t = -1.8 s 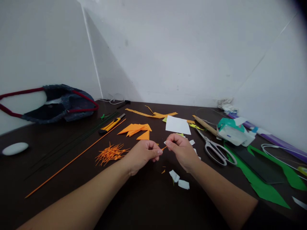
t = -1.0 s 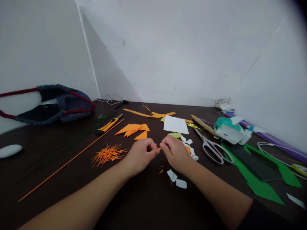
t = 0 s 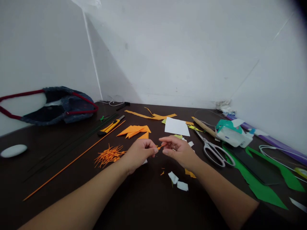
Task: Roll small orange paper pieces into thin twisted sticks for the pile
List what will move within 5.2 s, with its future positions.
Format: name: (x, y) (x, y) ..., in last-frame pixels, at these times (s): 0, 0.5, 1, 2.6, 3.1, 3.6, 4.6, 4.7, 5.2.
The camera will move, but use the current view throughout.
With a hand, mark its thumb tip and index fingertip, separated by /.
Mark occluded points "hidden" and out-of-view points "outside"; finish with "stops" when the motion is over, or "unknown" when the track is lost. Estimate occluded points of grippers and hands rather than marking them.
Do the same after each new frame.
thin twisted orange paper stick: (159, 148) (159, 151) (159, 147) (128, 158) stops
orange paper triangle: hidden hidden hidden (146, 147) (146, 147) (146, 147) (153, 145) (152, 145) (155, 148)
thin stack of orange paper triangles: hidden hidden hidden (145, 147) (145, 147) (145, 147) (153, 146) (151, 147) (154, 150)
right hand: (164, 150)/(161, 141) (163, 148)/(164, 152) (164, 145)/(162, 146) (164, 147)/(161, 145) (163, 148)/(160, 146) (159, 149)/(155, 145) (164, 142)/(162, 144) (163, 143)/(161, 143) (161, 143)/(160, 145)

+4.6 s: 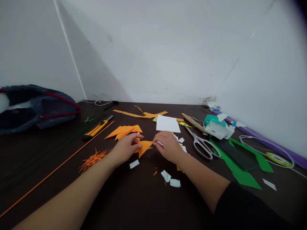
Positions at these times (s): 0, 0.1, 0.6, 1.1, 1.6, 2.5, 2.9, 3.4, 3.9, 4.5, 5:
orange paper triangle: (145, 146) (143, 147) (147, 150) (147, 148) (150, 147) (153, 144) (153, 143) (144, 143) (149, 153) (151, 159) (153, 160)
thin stack of orange paper triangles: (144, 148) (143, 148) (146, 151) (147, 149) (146, 152) (140, 151) (140, 152) stops
small white tape piece: hidden hidden hidden hidden hidden hidden hidden (159, 143) (152, 143) (154, 140) (156, 138)
left hand: (142, 145)/(143, 139) (141, 144)/(142, 142) (145, 147)/(141, 151) (144, 144)/(142, 149) (145, 145)/(144, 150) (139, 143)/(138, 146) (149, 146)/(146, 149) (142, 144)/(137, 144) (143, 152)/(151, 147) (147, 159)/(154, 153) (148, 158)/(156, 142)
right hand: (155, 142)/(154, 144) (155, 143)/(153, 144) (153, 144)/(151, 145) (156, 142)/(155, 145) (151, 147)/(148, 143) (156, 141)/(157, 141) (157, 137)/(156, 135) (161, 142)/(160, 144) (155, 142)/(154, 143) (151, 144)/(145, 142) (157, 138)/(158, 138)

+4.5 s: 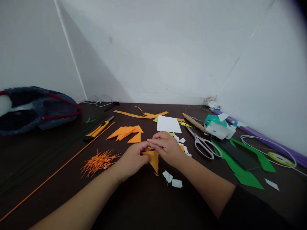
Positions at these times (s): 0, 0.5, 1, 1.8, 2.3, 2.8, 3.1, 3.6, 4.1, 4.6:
orange paper triangle: (153, 159) (155, 161) (156, 160) (155, 163) (145, 143) (139, 138) (139, 140) (141, 143) (148, 148) (157, 165)
left hand: (149, 159)/(156, 153) (150, 158)/(158, 142) (151, 156)/(157, 143) (150, 159)/(158, 147) (140, 143)/(142, 137) (135, 139)/(136, 137) (135, 140)/(136, 139) (136, 141)/(137, 140) (142, 146)/(142, 145) (152, 153)/(153, 150)
right hand: (153, 144)/(147, 142) (158, 139)/(159, 138) (158, 141)/(157, 140) (154, 145)/(155, 143) (166, 133)/(167, 135) (158, 144)/(161, 145) (157, 160)/(156, 162) (155, 160)/(160, 161) (170, 148)/(167, 149) (173, 161)/(169, 165)

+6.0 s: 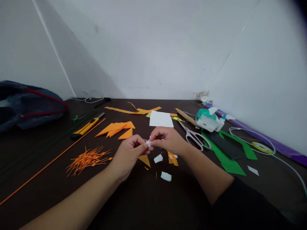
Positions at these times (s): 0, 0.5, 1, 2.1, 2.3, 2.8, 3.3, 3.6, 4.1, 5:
orange paper triangle: (127, 148) (127, 148) (127, 148) (127, 148) (127, 148) (127, 148) (127, 148) (132, 146) (129, 139) (135, 139)
thin stack of orange paper triangles: (127, 149) (127, 149) (127, 149) (127, 149) (127, 149) (127, 149) (127, 149) (132, 146) (128, 142) (132, 142)
small white tape piece: (148, 144) (144, 143) (141, 142) hidden hidden hidden hidden hidden hidden hidden
left hand: (150, 144)/(146, 148) (145, 144)/(141, 142) (142, 139)/(141, 144) (144, 141)/(145, 147) (142, 142)/(144, 147) (140, 145)/(141, 147) (125, 140)/(122, 142) (130, 144)/(129, 143) (128, 142)/(129, 139) (137, 138)/(137, 136)
right hand: (152, 144)/(152, 142) (146, 144)/(147, 142) (145, 141)/(139, 139) (146, 143)/(139, 139) (141, 145)/(138, 141) (156, 127)/(157, 135) (158, 127)/(159, 135) (153, 132)/(155, 138) (146, 141)/(147, 144) (149, 135)/(151, 138)

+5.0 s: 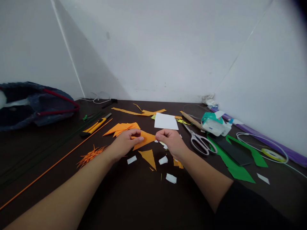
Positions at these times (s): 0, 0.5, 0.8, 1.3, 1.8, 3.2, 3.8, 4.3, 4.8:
orange paper triangle: (145, 139) (148, 140) (148, 141) (153, 143) (155, 147) (156, 142) (152, 153) (152, 149) (151, 149)
thin stack of orange paper triangles: (142, 141) (146, 146) (145, 147) (142, 145) hidden hidden hidden hidden hidden
left hand: (144, 138)/(143, 137) (147, 141)/(144, 146) (148, 141)/(144, 147) (143, 139)/(140, 142) (155, 143)/(153, 149) (153, 150)/(162, 144) (152, 142)/(154, 149) (153, 145)/(151, 149) (151, 143)/(152, 145)
right hand: (156, 136)/(157, 139) (152, 142)/(152, 145) (151, 144)/(152, 147) (154, 139)/(155, 141) (153, 141)/(153, 140) (150, 148)/(152, 135) (150, 149)/(155, 145) (149, 152)/(152, 143) (153, 143)/(148, 143)

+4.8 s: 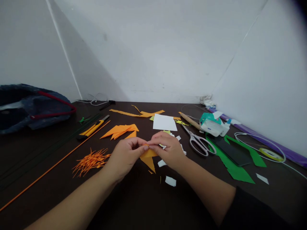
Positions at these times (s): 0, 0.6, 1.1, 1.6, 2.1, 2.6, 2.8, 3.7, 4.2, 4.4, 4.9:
orange paper triangle: (149, 152) (148, 150) (148, 149) (147, 148) (147, 146) (151, 148) (152, 146) (148, 146) (151, 146) (152, 145) (149, 146)
left hand: (149, 146)/(150, 148) (150, 146)/(150, 149) (150, 147)/(149, 150) (152, 147)/(150, 150) (152, 147)/(150, 151) (152, 151)/(150, 155) (150, 146)/(148, 155) (150, 147)/(148, 151) (152, 148)/(150, 149) (151, 147)/(150, 151) (150, 147)/(148, 149)
right hand: (151, 145)/(146, 145) (153, 147)/(147, 146) (150, 146)/(145, 142) (152, 146)/(146, 142) (151, 146)/(150, 149) (151, 152)/(152, 150) (150, 150)/(152, 147) stops

